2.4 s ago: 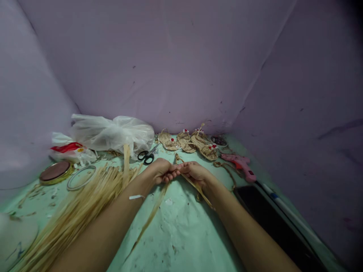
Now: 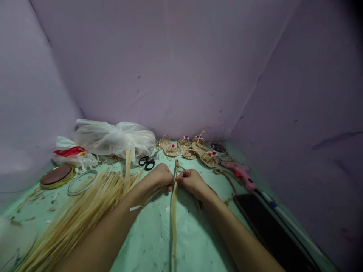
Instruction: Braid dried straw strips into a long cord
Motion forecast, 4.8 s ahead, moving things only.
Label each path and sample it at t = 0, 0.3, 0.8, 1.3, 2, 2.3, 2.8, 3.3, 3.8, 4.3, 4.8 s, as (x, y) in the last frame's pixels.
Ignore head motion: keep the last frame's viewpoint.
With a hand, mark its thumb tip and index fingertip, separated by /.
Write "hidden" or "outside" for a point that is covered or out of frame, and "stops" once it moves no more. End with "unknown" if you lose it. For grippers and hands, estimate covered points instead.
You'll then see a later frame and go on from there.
right hand: (177, 180)/(178, 182) (178, 182)/(176, 183) (178, 183)/(178, 182) (180, 184)/(178, 183) (180, 188)/(178, 191) (203, 173)/(205, 176) (210, 182)/(210, 184) (211, 184)/(208, 181) (176, 180)/(174, 182) (176, 183)/(177, 187) (179, 186)/(178, 187)

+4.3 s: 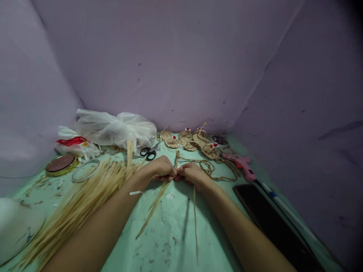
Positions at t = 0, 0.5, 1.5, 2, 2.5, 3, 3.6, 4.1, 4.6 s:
single dried straw strip: hidden hidden hidden hidden hidden hidden (128, 168) (126, 168) (106, 137)
left hand: (175, 176)/(172, 178) (181, 186)/(181, 181) (176, 177)/(175, 178) (175, 177)/(172, 177) (176, 176)/(173, 178) (170, 177)/(170, 179) unknown
right hand: (176, 173)/(177, 176) (179, 176)/(179, 176) (182, 175)/(181, 178) (177, 185)/(176, 185) (178, 174)/(178, 177) (178, 175)/(180, 177) stops

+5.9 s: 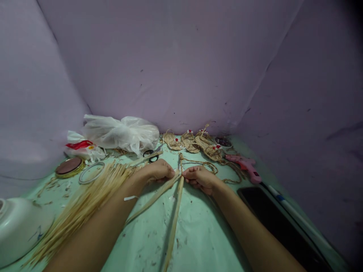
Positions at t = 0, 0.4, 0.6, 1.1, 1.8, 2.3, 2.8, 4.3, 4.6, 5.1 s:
single dried straw strip: (154, 197) (155, 202) (155, 203) (154, 196) (169, 220) (164, 221) (163, 218) hidden hidden hidden
left hand: (174, 177)/(173, 181) (171, 181)/(172, 182) (175, 180)/(173, 182) (175, 180)/(175, 183) (182, 179)/(178, 184) (186, 179)/(183, 181) (185, 178)/(177, 181) (178, 179)/(173, 179) (177, 178)/(175, 180) (176, 184)/(177, 182)
right hand: (182, 175)/(185, 178) (183, 176)/(185, 178) (182, 176)/(184, 178) (181, 176)/(182, 179) (182, 177)/(183, 180) (184, 177)/(181, 178) (182, 176)/(183, 178) (184, 182)/(183, 183) (179, 178)/(178, 179) (179, 180)/(180, 182)

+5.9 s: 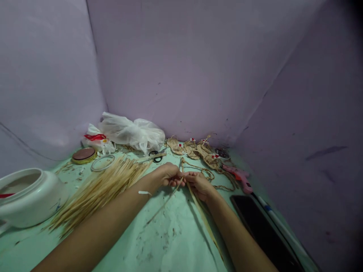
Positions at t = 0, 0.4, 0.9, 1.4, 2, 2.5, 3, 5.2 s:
left hand: (184, 178)/(184, 181) (181, 183)/(179, 182) (182, 181)/(178, 181) (180, 181)/(178, 183) (188, 195)/(188, 189) (183, 178)/(184, 182) (183, 181)/(185, 184) unknown
right hand: (181, 178)/(183, 180) (184, 181)/(182, 182) (183, 185)/(179, 188) (182, 179)/(181, 182) (184, 183)/(183, 183) (183, 181)/(185, 183) (184, 181)/(185, 183) (182, 184)/(182, 184)

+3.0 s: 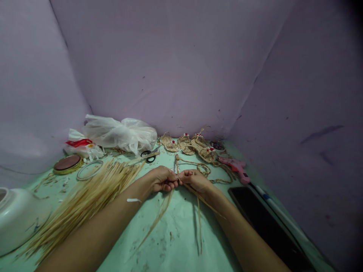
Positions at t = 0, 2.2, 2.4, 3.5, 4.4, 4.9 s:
right hand: (178, 181)/(180, 182) (177, 184)/(177, 183) (176, 183)/(176, 183) (173, 187)/(175, 190) (175, 185)/(177, 188) (177, 186)/(177, 186)

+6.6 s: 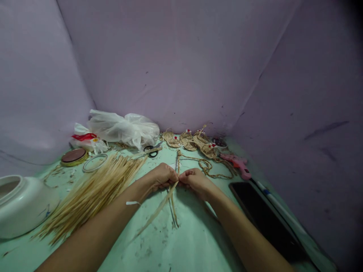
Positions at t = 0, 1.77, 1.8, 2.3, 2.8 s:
left hand: (178, 180)/(177, 182) (176, 183)/(174, 182) (176, 183)/(174, 182) (178, 183)/(172, 184) (175, 190)/(174, 189)
right hand: (179, 180)/(179, 183) (179, 192)/(175, 192) (178, 192)/(174, 192) (178, 180)/(177, 182) (179, 184)/(179, 185)

